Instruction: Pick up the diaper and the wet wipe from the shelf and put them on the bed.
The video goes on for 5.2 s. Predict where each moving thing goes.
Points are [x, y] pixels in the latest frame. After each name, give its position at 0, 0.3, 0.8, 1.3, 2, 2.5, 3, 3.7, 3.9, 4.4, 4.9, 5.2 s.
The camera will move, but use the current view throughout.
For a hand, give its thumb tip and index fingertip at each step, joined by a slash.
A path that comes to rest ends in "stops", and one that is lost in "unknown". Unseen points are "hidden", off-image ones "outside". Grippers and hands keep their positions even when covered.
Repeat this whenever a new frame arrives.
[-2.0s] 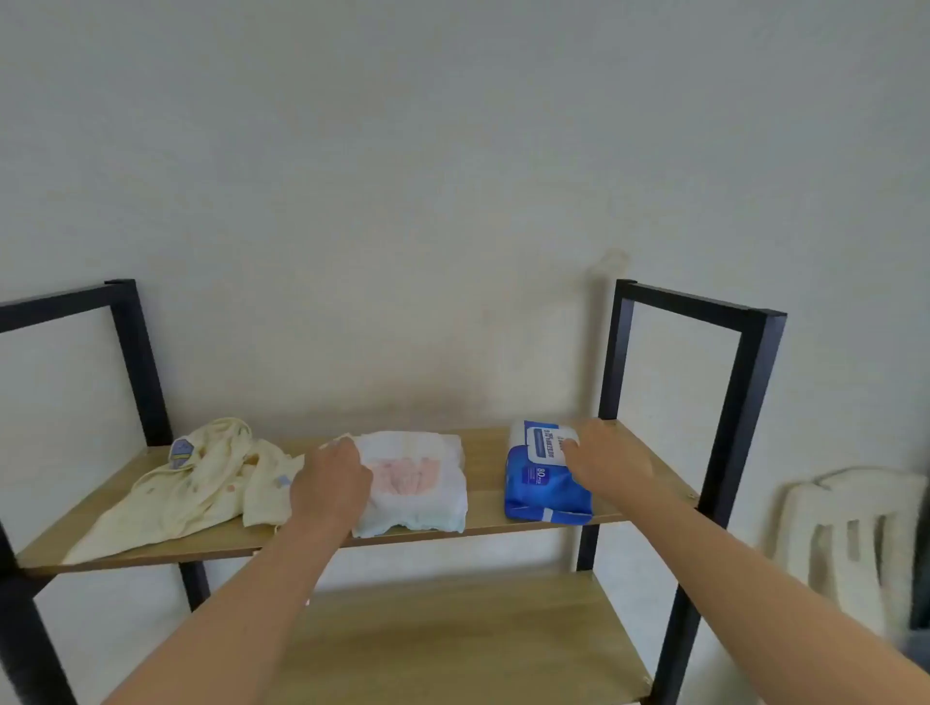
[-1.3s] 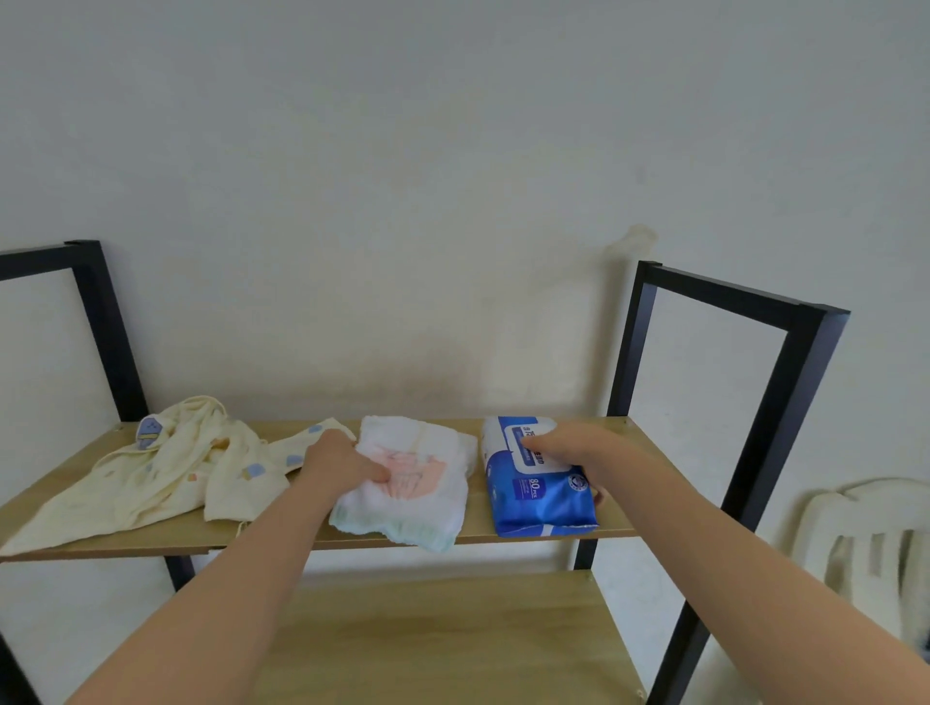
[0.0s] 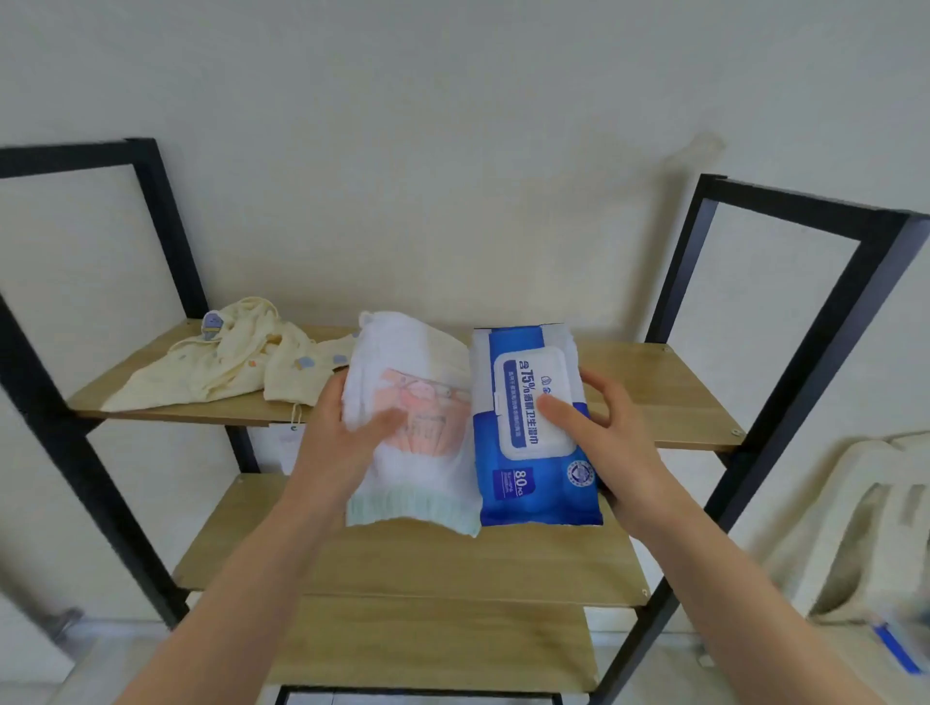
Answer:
white diaper with pink print: [416, 422] [361, 586] outside outside hidden hidden hidden hidden hidden hidden hidden hidden
blue wet wipes pack: [535, 426] [530, 537] outside outside outside hidden hidden hidden hidden hidden hidden hidden
left hand: [401, 404]/[376, 367] [330, 566]/[297, 535] outside outside unknown
right hand: [540, 399]/[565, 372] [550, 519]/[560, 466] outside/[457, 679] outside outside unknown

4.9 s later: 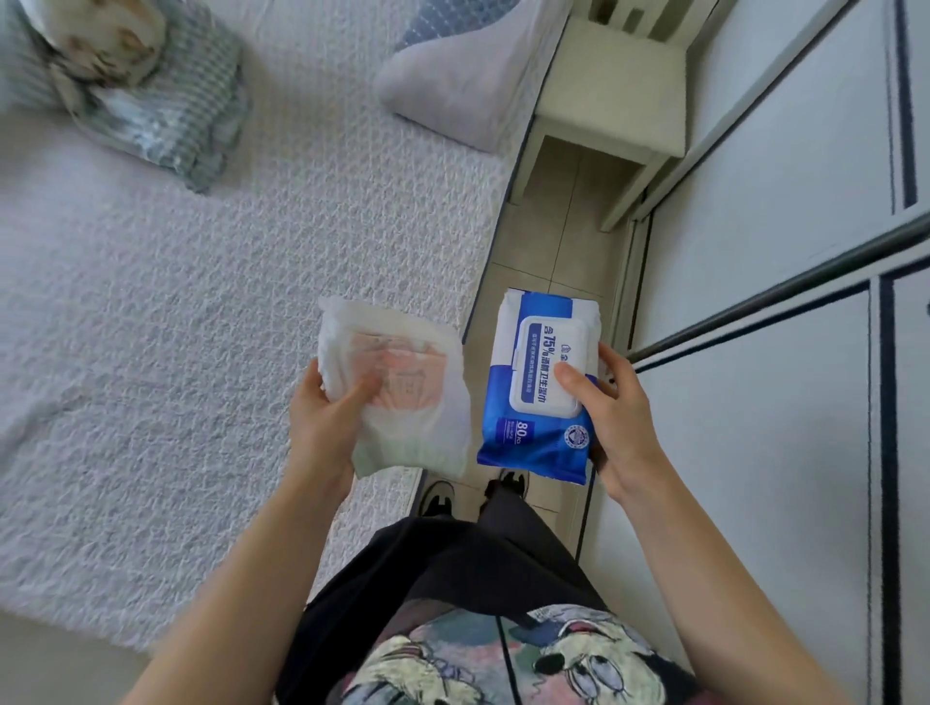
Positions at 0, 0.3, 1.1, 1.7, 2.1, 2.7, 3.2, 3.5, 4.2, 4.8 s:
white diaper with pink print: [397, 385] [402, 293] [364, 215] [274, 303] [281, 279] [273, 260] stops
blue wet wipes pack: [539, 385] [538, 273] [438, 145] [323, 192] [311, 195] [296, 196] [308, 197] stops
left hand: [380, 371]/[359, 351] [389, 276]/[366, 268] [348, 213]/[324, 215] [257, 307]/[235, 320] [264, 281]/[249, 292] [266, 266]/[255, 275] [270, 271]/[259, 281] [277, 273]/[266, 285] [284, 274]/[260, 295] [312, 283]/[295, 291]
right hand: [557, 368]/[583, 343] [549, 244]/[567, 230] [429, 120]/[425, 96] [305, 170]/[308, 147] [288, 176]/[303, 160] [285, 184]/[284, 172] [301, 185]/[295, 181] [305, 184]/[297, 181] [320, 171]/[311, 167] [343, 186]/[322, 182]

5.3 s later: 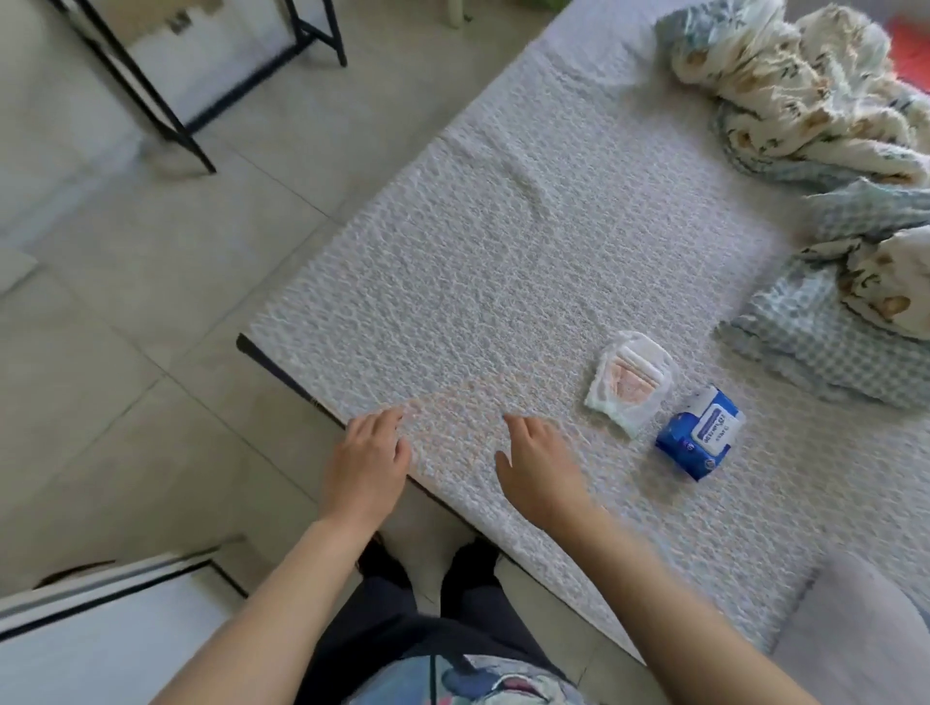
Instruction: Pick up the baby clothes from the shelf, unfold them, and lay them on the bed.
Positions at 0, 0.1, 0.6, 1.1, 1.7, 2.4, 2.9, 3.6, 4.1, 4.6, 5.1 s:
left hand: [400, 444]/[401, 421] [352, 456]/[350, 432] [110, 453]/[104, 428] outside outside outside outside outside outside outside outside
right hand: [498, 447]/[507, 408] [452, 442]/[463, 399] [233, 410]/[245, 373] [108, 262]/[119, 242] [57, 116]/[64, 94] outside outside outside outside outside outside

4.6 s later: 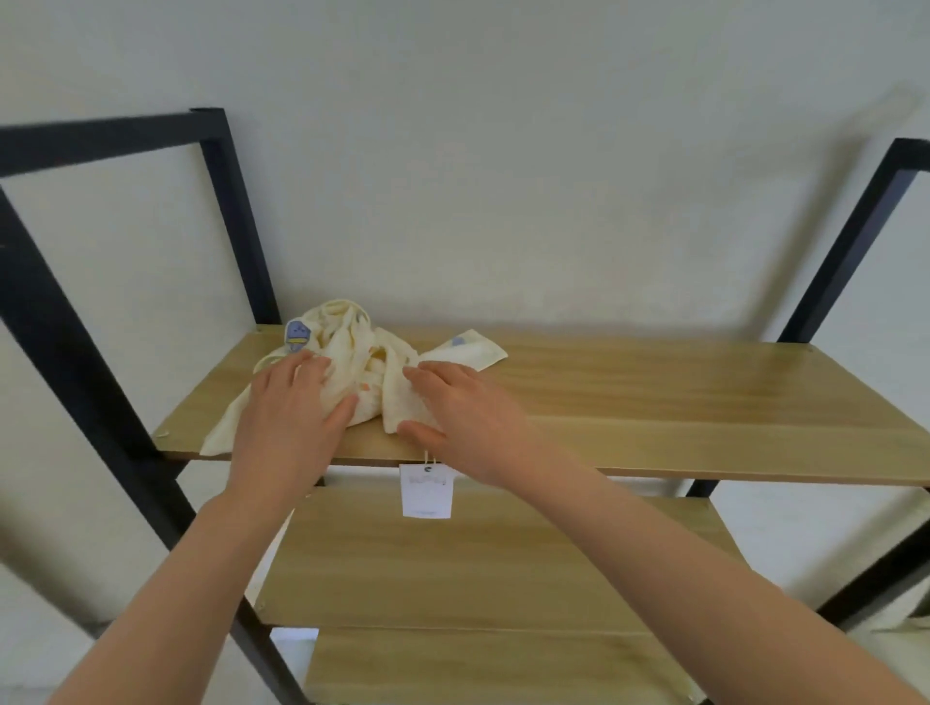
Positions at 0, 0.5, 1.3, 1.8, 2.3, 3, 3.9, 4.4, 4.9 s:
cream patterned baby onesie: [353, 371] [399, 371] [437, 381] [434, 403] [502, 508] outside outside outside outside
left hand: [351, 393]/[325, 364] [320, 337]/[320, 340] [443, 239]/[432, 249] [476, 290]/[451, 309] [501, 383]/[506, 378] outside outside unknown
right hand: [405, 418]/[408, 368] [530, 334]/[512, 333] [513, 277]/[539, 284] [443, 349]/[453, 343] [568, 390]/[594, 423] outside outside outside unknown

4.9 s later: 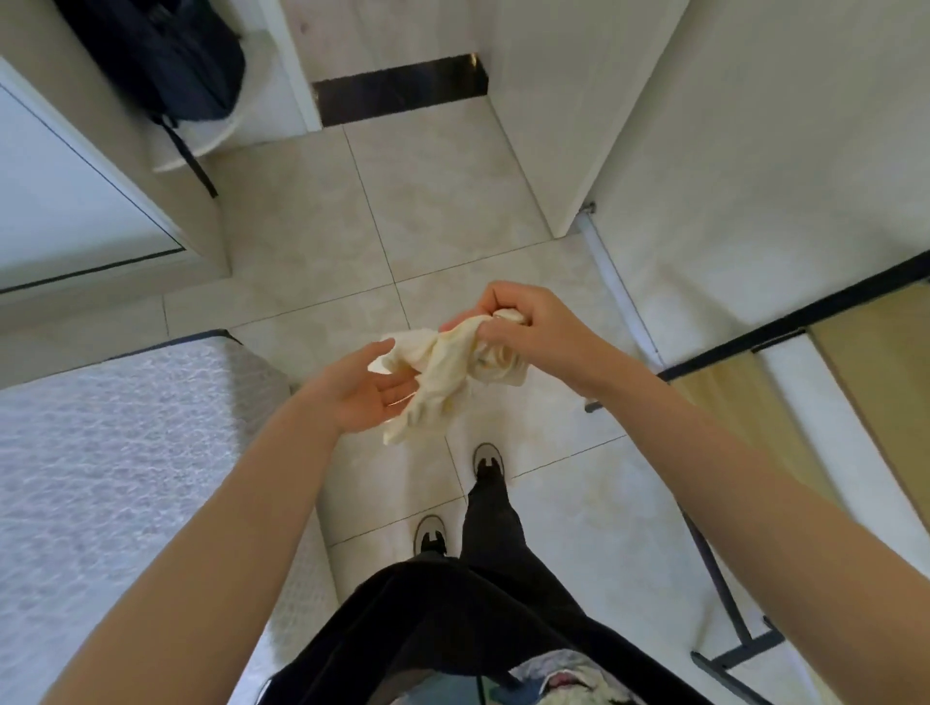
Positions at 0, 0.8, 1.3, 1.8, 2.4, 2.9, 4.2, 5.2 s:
cream patterned baby onesie: [443, 371] [301, 194] [159, 225] outside outside outside outside outside
left hand: [398, 347]/[405, 367] [257, 199]/[262, 177] [72, 195]/[72, 171] outside outside outside outside outside
right hand: [481, 335]/[484, 335] [349, 184]/[344, 188] [172, 212]/[173, 212] outside outside outside outside outside

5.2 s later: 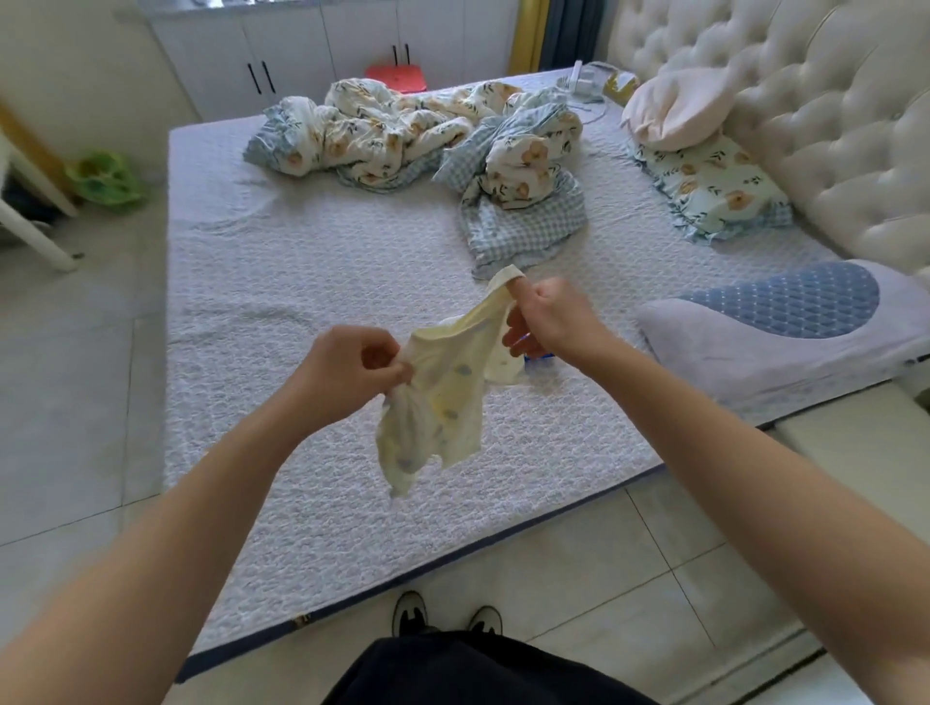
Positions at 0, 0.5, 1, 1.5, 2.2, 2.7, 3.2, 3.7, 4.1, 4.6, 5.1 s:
cream patterned baby onesie: [443, 392] [476, 393] [404, 418] [363, 349] [344, 368] [381, 402] [387, 386] [382, 372] stops
left hand: [410, 369]/[401, 374] [450, 348]/[451, 322] [373, 321]/[369, 338] [304, 370]/[299, 369] [267, 375]/[256, 395] [308, 391]/[310, 401] [308, 357]/[306, 365] [309, 331]/[290, 328] [358, 368]/[338, 353] [355, 380]/[335, 367] [371, 399]/[358, 385]
right hand: [506, 276]/[506, 321] [478, 294]/[458, 335] [458, 386]/[469, 392] [420, 294]/[412, 306] [399, 301]/[421, 321] [425, 346]/[426, 348] [407, 310]/[416, 312] [404, 312]/[404, 295] [402, 338]/[401, 321] [412, 351]/[407, 330] [422, 364]/[422, 351]

